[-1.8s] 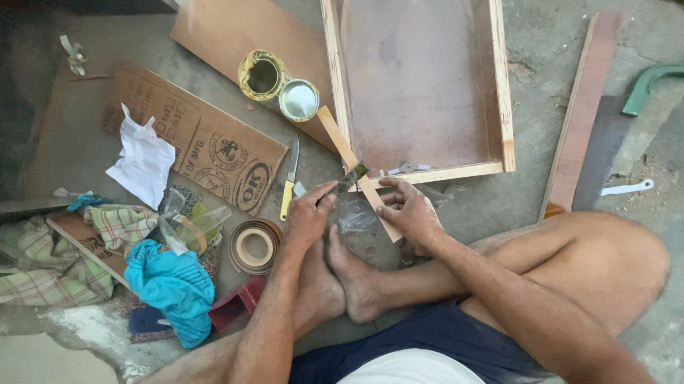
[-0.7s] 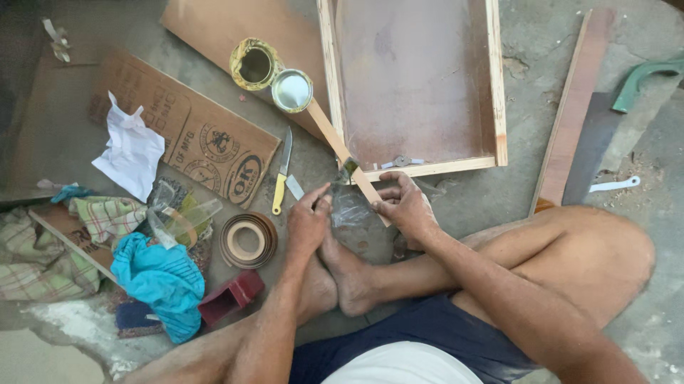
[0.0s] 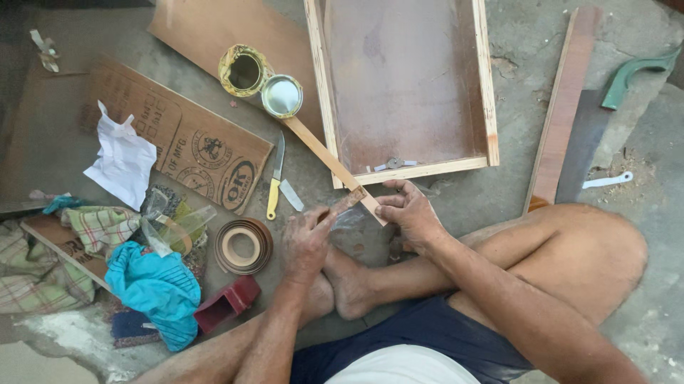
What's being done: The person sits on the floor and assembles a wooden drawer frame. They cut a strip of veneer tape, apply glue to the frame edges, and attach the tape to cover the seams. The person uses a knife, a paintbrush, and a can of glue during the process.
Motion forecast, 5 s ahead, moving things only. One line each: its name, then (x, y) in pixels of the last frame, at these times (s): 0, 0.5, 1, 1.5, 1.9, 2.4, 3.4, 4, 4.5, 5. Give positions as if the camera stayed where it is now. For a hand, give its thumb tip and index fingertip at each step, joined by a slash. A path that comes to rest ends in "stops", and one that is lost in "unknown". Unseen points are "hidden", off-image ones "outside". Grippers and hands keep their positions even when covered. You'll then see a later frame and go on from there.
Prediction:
light wood veneer strip: (333, 166) (337, 164) (338, 165) (340, 166) (345, 179) (353, 177) (359, 162) (366, 153) (362, 157) (392, 96)
flat metal glue spreader: (342, 205) (330, 185) (330, 183) (346, 205) (351, 222) (357, 236) (365, 234) (368, 242) (369, 225) (371, 236)
left hand: (328, 227)/(335, 213) (319, 209)/(322, 199) (320, 209)/(324, 197) (331, 229)/(333, 216) (333, 240)/(338, 230) (337, 251)/(341, 242) (343, 255)/(344, 246) (345, 261)/(346, 253) (348, 247)/(350, 238) (351, 256)/(352, 244)
right hand: (378, 208)/(385, 184) (378, 208)/(385, 184) (377, 208)/(384, 183) (385, 189)/(377, 190) (374, 188)/(359, 199) (375, 190)/(360, 197) (387, 186)/(367, 187) (395, 183)/(371, 184) (394, 189)/(373, 188) (407, 105)/(391, 115)

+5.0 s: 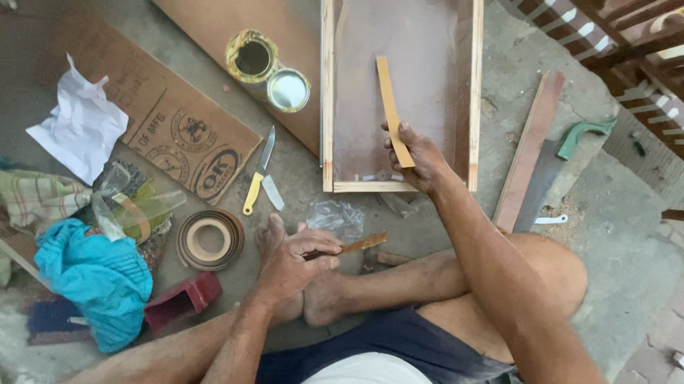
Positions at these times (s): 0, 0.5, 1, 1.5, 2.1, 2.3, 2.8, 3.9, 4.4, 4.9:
light wood veneer strip: (391, 111) (391, 82) stops
flat metal glue spreader: (356, 245) (256, 148) (223, 105) (222, 121) (214, 77) (219, 48) hidden (217, 50) (203, 44) (257, 149)
left hand: (334, 263)/(336, 251) (256, 165)/(253, 154) (213, 131)/(206, 117) (211, 146)/(202, 134) (197, 104)/(189, 95) (196, 54)/(194, 45) (224, 17)/(223, 18) (210, 75)/(196, 59) (206, 78)/(200, 63) (261, 174)/(250, 156)
right hand: (402, 122)/(382, 128) (415, 141)/(432, 121) (480, 133)/(501, 113) (444, 148)/(472, 118) (468, 142)/(476, 122) (478, 129)/(502, 107) (484, 107)/(507, 88) (479, 108)/(500, 88) (476, 110)/(496, 90) (468, 108)/(486, 89)

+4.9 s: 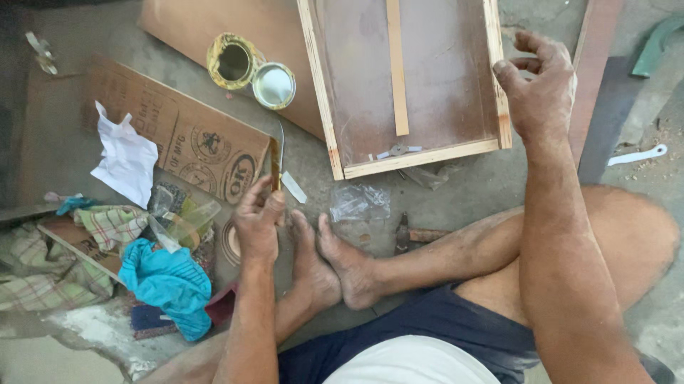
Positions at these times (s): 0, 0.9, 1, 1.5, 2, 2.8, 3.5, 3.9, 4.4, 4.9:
flat metal glue spreader: (276, 171) (310, 195) (306, 195) (345, 197) (364, 189) (311, 194) (359, 183) (363, 178) (403, 182) (400, 176)
left hand: (282, 194)/(273, 177) (311, 210)/(302, 193) (309, 212)/(298, 196) (341, 214)/(332, 198) (363, 210)/(353, 196) (316, 208)/(304, 195) (360, 206)/(351, 185) (362, 206)/(359, 193) (388, 202)/(394, 200) (394, 201)/(394, 195)
right hand: (499, 67)/(521, 36) (491, 74)/(507, 42) (491, 76)/(507, 44) (487, 76)/(505, 46) (484, 80)/(499, 49) (479, 81)/(494, 50) (480, 78)/(496, 44) (479, 77)/(495, 45) (479, 77)/(496, 42) (483, 76)/(501, 40)

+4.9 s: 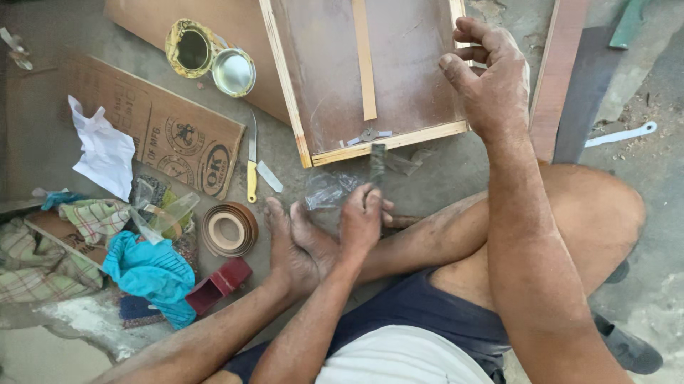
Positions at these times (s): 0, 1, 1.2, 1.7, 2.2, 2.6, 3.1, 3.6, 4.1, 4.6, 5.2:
flat metal glue spreader: (376, 169) (189, 64) (187, 64) (183, 65) (199, 81) (197, 84) (279, 174) (423, 153) (412, 154) (341, 178) (398, 171)
left hand: (370, 195)/(372, 188) (183, 80)/(166, 74) (196, 42)/(197, 49) (169, 96)/(158, 85) (201, 105)/(200, 99) (200, 105)/(207, 104) (287, 172)/(288, 163) (411, 172)/(404, 155) (395, 175)/(389, 159) (332, 203)/(323, 185) (391, 197)/(387, 174)
right hand: (445, 64)/(462, 24) (461, 64)/(477, 25) (462, 67)/(477, 29) (466, 65)/(481, 25) (462, 68)/(477, 30) (461, 65)/(476, 25) (474, 53)/(495, 12) (490, 45)/(517, 6) (483, 47)/(510, 6) (478, 53)/(502, 12) (477, 55)/(502, 15)

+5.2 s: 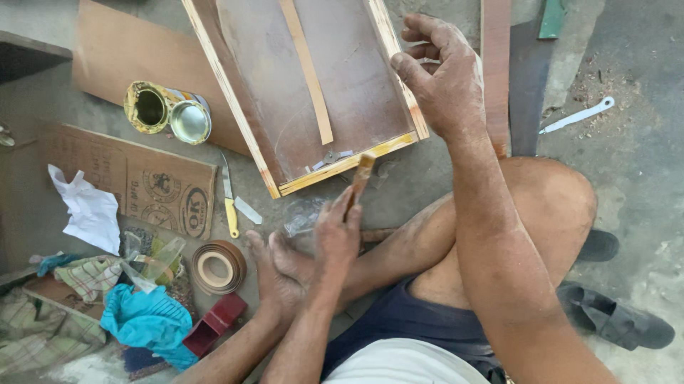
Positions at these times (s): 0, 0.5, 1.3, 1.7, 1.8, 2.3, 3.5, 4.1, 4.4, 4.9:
flat metal glue spreader: (359, 180) (311, 194) (312, 187) (381, 154) (385, 153) (379, 152) (384, 149) (323, 190) (379, 164) (265, 211)
left hand: (357, 206)/(349, 186) (315, 221)/(305, 203) (301, 210)/(299, 193) (363, 172)/(365, 156) (367, 170)/(369, 154) (360, 171)/(362, 154) (373, 171)/(369, 154) (322, 212)/(314, 193) (369, 192)/(362, 173) (273, 233)/(262, 220)
right hand: (397, 60)/(411, 18) (400, 62)/(412, 20) (397, 59)/(411, 14) (396, 58)/(410, 14) (395, 57)/(410, 14) (395, 58)/(410, 14) (392, 63)/(405, 19) (392, 64)/(403, 22) (393, 66)/(403, 22) (387, 70)/(396, 30)

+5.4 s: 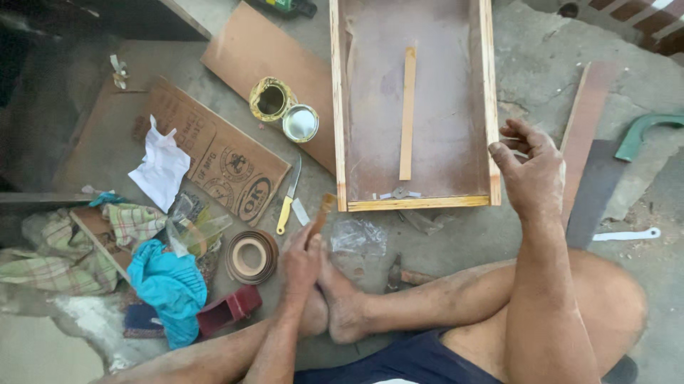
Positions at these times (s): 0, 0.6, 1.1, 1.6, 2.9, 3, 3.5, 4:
flat metal glue spreader: (320, 219) (326, 171) (368, 175) (434, 210) (268, 149) (270, 150) (251, 135) (265, 156)
wooden drawer: (413, 91) (403, 93) (403, 105) (427, 135) (431, 113) (436, 117) (425, 117) (445, 134)
left hand: (321, 238)/(316, 220) (336, 192)/(319, 189) (359, 204)/(347, 192) (425, 241)/(410, 228) (260, 179)/(259, 173) (263, 178)/(263, 172) (233, 156)/(235, 151) (387, 187)/(392, 183)
right hand: (494, 147)/(511, 122) (472, 165)/(504, 135) (496, 168)/(509, 147) (553, 149)/(557, 130) (557, 159)/(569, 139) (557, 155)/(570, 135) (540, 141)/(553, 121) (661, 197)/(660, 190)

